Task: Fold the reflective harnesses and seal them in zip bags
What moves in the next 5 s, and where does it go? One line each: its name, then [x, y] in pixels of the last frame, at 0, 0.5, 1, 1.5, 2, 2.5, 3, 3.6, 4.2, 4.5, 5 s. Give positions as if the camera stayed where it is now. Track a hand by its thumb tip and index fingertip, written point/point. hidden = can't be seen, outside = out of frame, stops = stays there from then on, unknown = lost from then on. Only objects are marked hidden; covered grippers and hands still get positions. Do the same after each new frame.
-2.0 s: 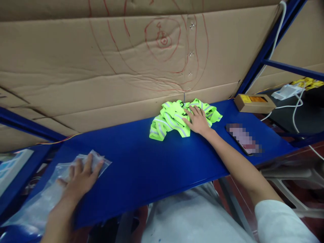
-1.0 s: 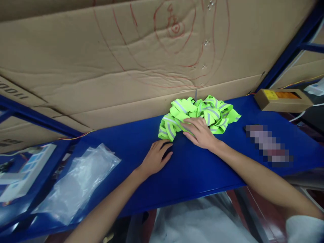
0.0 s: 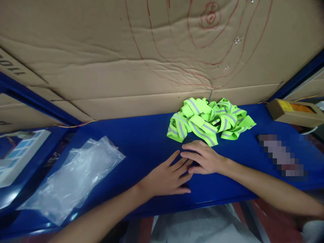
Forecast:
neon green reflective harness: [184, 127] [184, 127] [184, 127] [184, 127] [184, 127] [184, 127] [184, 127] [184, 127] [184, 127] [178, 135] [168, 138]
left hand: [190, 191]/[191, 172] [189, 205]/[198, 173] [189, 204]/[199, 175] [190, 191]/[189, 172] [188, 186]/[184, 180] [186, 180]/[185, 183] [189, 189]/[191, 184] [184, 174]/[191, 155] [182, 165]/[180, 150] [172, 146]/[165, 133] [160, 140]/[157, 130]
right hand: [189, 172]/[180, 154] [184, 179]/[172, 156] [183, 167]/[174, 158] [189, 166]/[177, 164] [185, 174]/[185, 175] [181, 179]/[185, 176] [190, 172]/[182, 175] [188, 150]/[184, 143] [188, 148]/[179, 135] [183, 166]/[170, 159] [193, 143]/[189, 143]

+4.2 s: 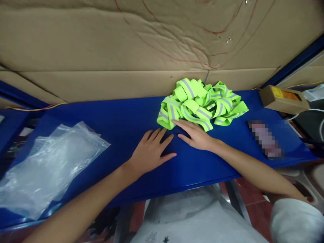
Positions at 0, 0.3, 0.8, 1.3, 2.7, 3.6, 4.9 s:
neon green reflective harness: [175, 113] [169, 120] [159, 123] [159, 125] [162, 141] [169, 143] [181, 152]
left hand: [173, 151]/[172, 137] [163, 132]/[155, 118] [149, 126]/[145, 114] [162, 148]/[169, 147] [153, 126]/[153, 115] [149, 121]/[146, 121] [158, 136]/[165, 134]
right hand: [180, 134]/[171, 120] [175, 153]/[161, 145] [186, 129]/[182, 129] [199, 112]/[194, 102] [179, 137]/[173, 128] [200, 121]/[193, 118] [180, 137]/[177, 125]

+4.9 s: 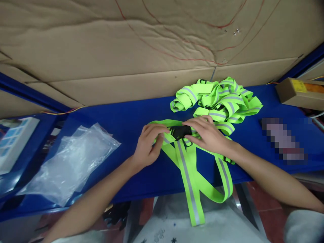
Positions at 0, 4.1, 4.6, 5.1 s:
neon green reflective harness: [186, 152] [185, 111] [179, 107] [191, 114]
left hand: [163, 136]/[170, 134] [24, 74]/[20, 67] unknown
right hand: [185, 137]/[182, 126] outside [276, 66]/[286, 36] outside

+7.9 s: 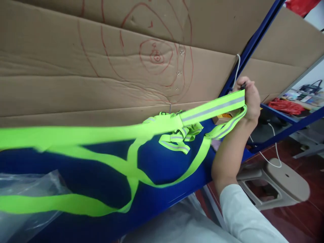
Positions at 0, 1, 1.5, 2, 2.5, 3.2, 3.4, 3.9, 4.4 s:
neon green reflective harness: [139, 145] hidden hidden [132, 142] [137, 151] [139, 153] [139, 154] [147, 153] [151, 141]

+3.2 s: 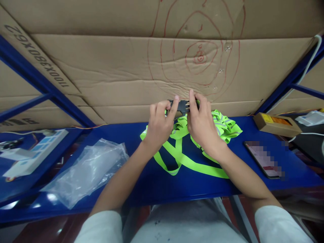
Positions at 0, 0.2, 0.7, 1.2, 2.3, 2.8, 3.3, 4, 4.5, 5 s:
neon green reflective harness: [179, 142] [179, 142] [187, 143] [193, 132] [200, 142] [196, 150] [183, 157] [182, 158] [180, 157] [181, 162]
left hand: [170, 114]/[178, 98] [174, 115]/[179, 99] [173, 117]/[183, 100] [200, 136]/[183, 91] [208, 152]/[218, 146] [191, 171]/[196, 158] [166, 162]/[173, 154] [189, 196]/[197, 163] [219, 202]/[217, 158] [232, 210]/[223, 158]
right hand: [193, 113]/[188, 87] [187, 117]/[185, 89] [188, 113]/[184, 102] [203, 92]/[204, 105] [217, 87]/[218, 95] [241, 102]/[235, 111] [233, 147]/[233, 150] [239, 162]/[237, 161] [235, 167]/[226, 172] [240, 170]/[233, 174]

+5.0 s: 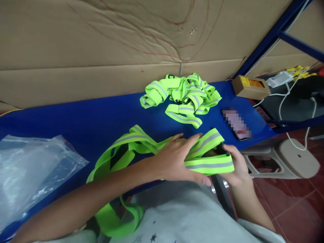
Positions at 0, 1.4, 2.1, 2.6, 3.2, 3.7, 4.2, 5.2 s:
neon green reflective harness: [152, 147] [154, 147] [148, 147] [150, 144] [150, 141] [149, 144] [153, 147] [163, 149]
left hand: [209, 188]/[202, 134] [203, 162]/[199, 141] [196, 166]/[193, 136] [215, 167]/[207, 125] [198, 155]/[201, 136] [194, 157]/[193, 139] [201, 154]/[203, 136] [208, 157]/[208, 137]
right hand: [218, 145]/[211, 149] [224, 133]/[216, 137] [206, 150]/[211, 132] [218, 142]/[219, 149] [210, 144]/[215, 140] [210, 141]/[221, 137] [219, 133]/[220, 123] [219, 134]/[225, 129]

